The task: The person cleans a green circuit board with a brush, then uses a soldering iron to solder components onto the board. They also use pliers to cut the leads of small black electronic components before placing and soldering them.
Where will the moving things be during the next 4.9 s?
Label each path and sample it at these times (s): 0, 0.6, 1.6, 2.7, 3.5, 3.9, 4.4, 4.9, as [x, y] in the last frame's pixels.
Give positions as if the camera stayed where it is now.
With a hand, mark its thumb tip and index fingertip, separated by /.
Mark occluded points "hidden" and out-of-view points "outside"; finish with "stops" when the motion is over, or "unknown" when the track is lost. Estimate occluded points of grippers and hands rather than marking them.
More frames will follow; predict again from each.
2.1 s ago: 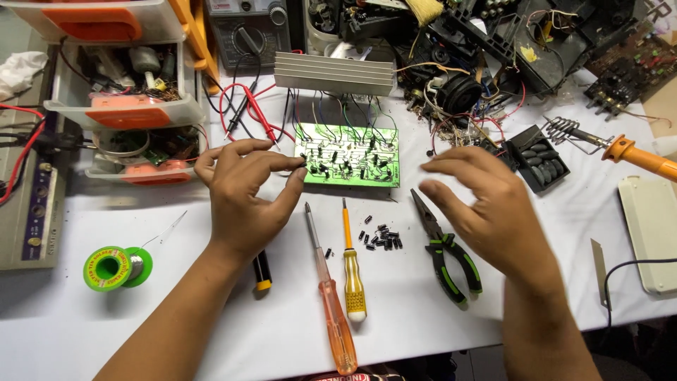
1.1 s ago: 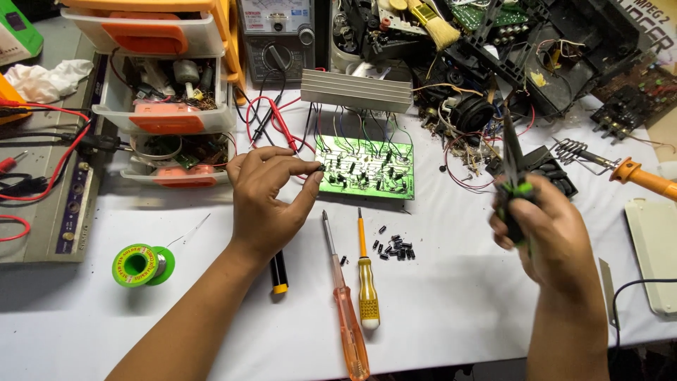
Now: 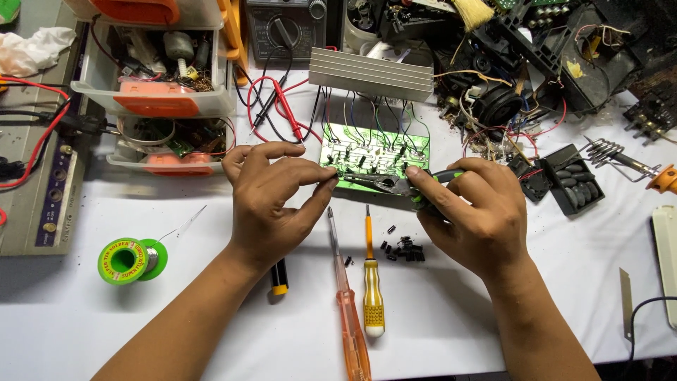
right hand: [431, 188]/[409, 172] [428, 187]/[408, 173] [423, 190]/[410, 181] [414, 185]/[412, 175] [415, 183]/[408, 179] [416, 180]/[409, 173] [412, 183]/[408, 177] [420, 179]/[419, 169]

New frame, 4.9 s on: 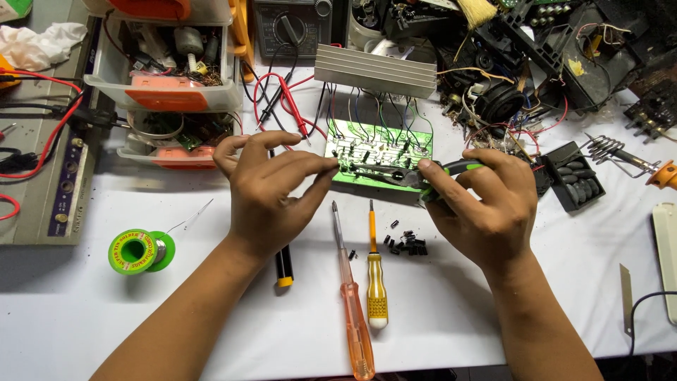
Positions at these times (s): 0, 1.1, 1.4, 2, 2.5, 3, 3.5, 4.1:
green and black needle-nose pliers: [426, 181] [422, 187] [422, 187] [420, 187] [421, 191] [416, 193] [422, 186] [423, 191]
left hand: [334, 163]/[330, 169] [339, 169]/[339, 177] [341, 171]/[340, 177] [340, 175]/[339, 178] [341, 171]/[337, 183] [333, 170]/[330, 177] [334, 161]/[337, 174] [330, 169]/[340, 180]
right hand: [423, 173]/[423, 164] [419, 179]/[417, 171] [419, 178]/[417, 171] [417, 178]/[414, 171] [417, 181]/[413, 176] [414, 182]/[410, 174] [418, 175]/[413, 172] [419, 179]/[411, 178]

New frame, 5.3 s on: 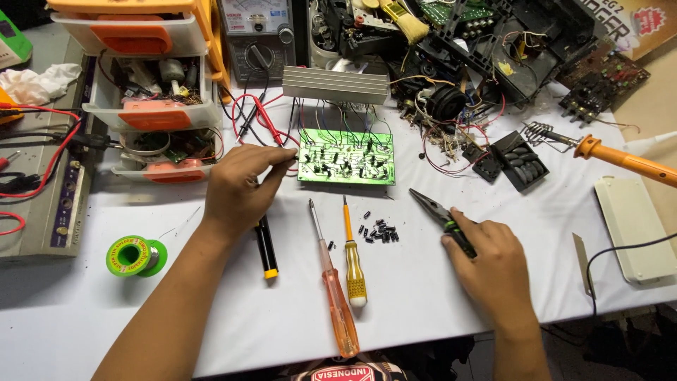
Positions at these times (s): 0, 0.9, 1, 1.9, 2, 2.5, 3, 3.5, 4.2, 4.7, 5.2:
orange-handled soldering iron: [596, 149] [596, 149] [596, 151] [670, 145] [663, 108] [554, 103] [507, 136] [495, 147] [494, 155] stops
small black capacitor: [296, 156] [294, 158] [296, 159] [297, 162] [300, 162] [339, 163] [351, 143] [352, 148] [356, 152] stops
left hand: [291, 163]/[295, 153] [290, 162]/[294, 153] [293, 164]/[294, 154] [293, 164]/[295, 160] [295, 165]/[297, 161] [333, 165]/[334, 161] [344, 144]/[349, 143] [350, 147]/[350, 148] [351, 152]/[351, 154] stops
right hand: [446, 241]/[453, 208] [649, 174]/[639, 183] [651, 168]/[647, 164] outside outside/[668, 170] [569, 109]/[571, 97] [524, 129]/[522, 126] [511, 141]/[513, 138] [509, 151]/[513, 145] [512, 155]/[515, 146] [513, 155]/[516, 148]

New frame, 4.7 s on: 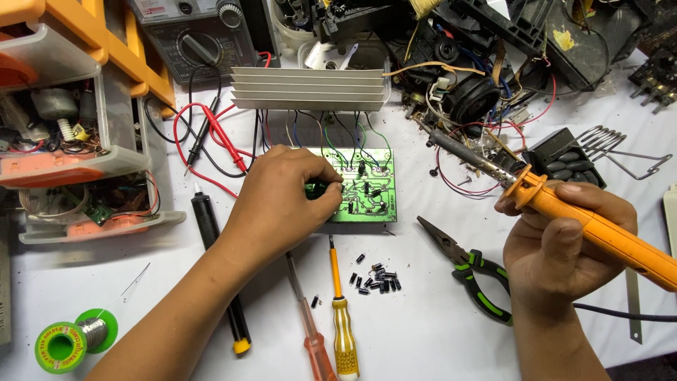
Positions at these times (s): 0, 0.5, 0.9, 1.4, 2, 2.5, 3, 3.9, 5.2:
orange-handled soldering iron: [536, 196] [539, 199] [533, 201] [532, 201] [536, 201] [534, 201] [538, 204] outside outside
small black capacitor: [342, 184] [343, 183] [340, 180] [342, 181] [342, 182] [342, 182] [341, 183] [375, 268] [295, 203]
left hand: [333, 188]/[335, 190] [330, 186]/[342, 184] [332, 179]/[341, 179] [337, 180]/[343, 178] [336, 180]/[341, 180] [337, 181]/[340, 179] [336, 181]/[340, 179] [366, 262]/[377, 261] [287, 208]/[294, 200]
right hand: [569, 224]/[571, 195] [571, 226]/[573, 198] [567, 227]/[570, 200] [569, 227]/[572, 200] [574, 228]/[576, 200] [568, 226]/[571, 198] [567, 225]/[572, 198] [419, 273]/[443, 300] outside

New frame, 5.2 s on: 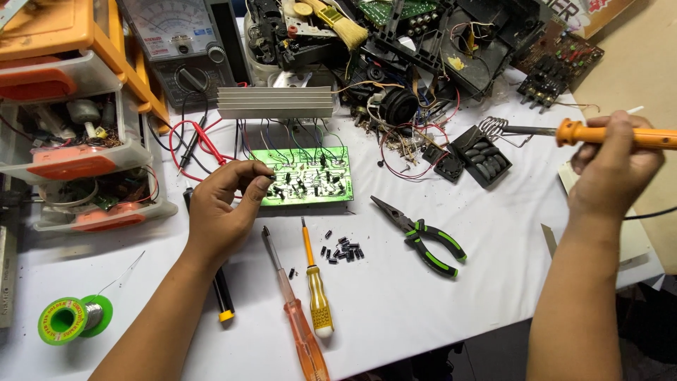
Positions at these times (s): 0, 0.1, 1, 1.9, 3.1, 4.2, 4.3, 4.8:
green and black needle-nose pliers: [417, 231] [417, 231] [417, 233] [347, 179] [350, 185] [351, 186] [350, 188] [355, 195]
orange-handled soldering iron: [578, 133] [562, 132] [538, 141] stops
small black capacitor: [271, 177] [270, 177] [270, 178] [255, 178] [269, 186] [262, 186] [265, 192] [272, 205]
left hand: [264, 180]/[270, 175] [264, 180]/[270, 175] [265, 181]/[270, 178] [252, 186]/[252, 178] [259, 198]/[258, 189] [254, 189]/[258, 181] [260, 194]/[264, 186] [265, 208]/[271, 198]
right hand: [616, 117]/[601, 128] [600, 118]/[584, 130] [412, 257]/[428, 217] [343, 173]/[342, 150] [351, 180]/[346, 160] [352, 177]/[347, 159] [353, 177]/[347, 164] [354, 183]/[347, 169]

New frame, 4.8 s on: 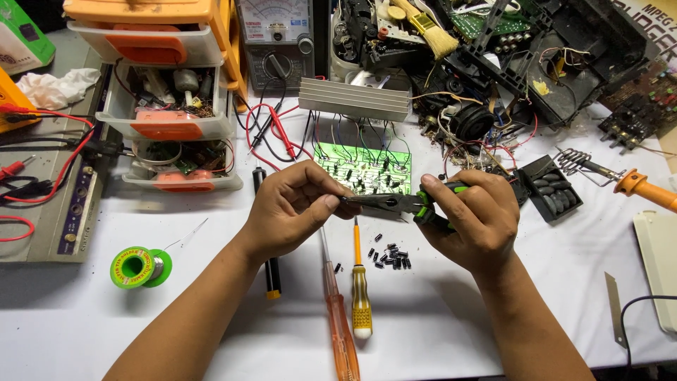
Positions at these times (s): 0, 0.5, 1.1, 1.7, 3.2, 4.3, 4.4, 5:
green and black needle-nose pliers: [425, 205] [426, 206] [425, 208] [422, 211] [476, 178] [477, 263] stops
orange-handled soldering iron: [637, 185] [637, 185] [637, 185] [637, 185] [637, 185] [637, 185] [637, 185] outside
small black capacitor: [343, 200] [344, 206] [346, 210] [345, 214] [326, 173] [328, 166] stops
left hand: [337, 202]/[342, 194] [338, 205]/[345, 199] [340, 208]/[347, 202] [341, 210]/[349, 205] [322, 176]/[326, 170] [321, 167]/[324, 165] [323, 170]/[325, 168] [327, 170]/[327, 166]
right hand: [424, 194]/[423, 179] [426, 193]/[423, 178] [425, 195]/[418, 182] [421, 196]/[417, 183] [479, 181]/[474, 145] [605, 247]/[621, 243] [669, 232]/outside outside

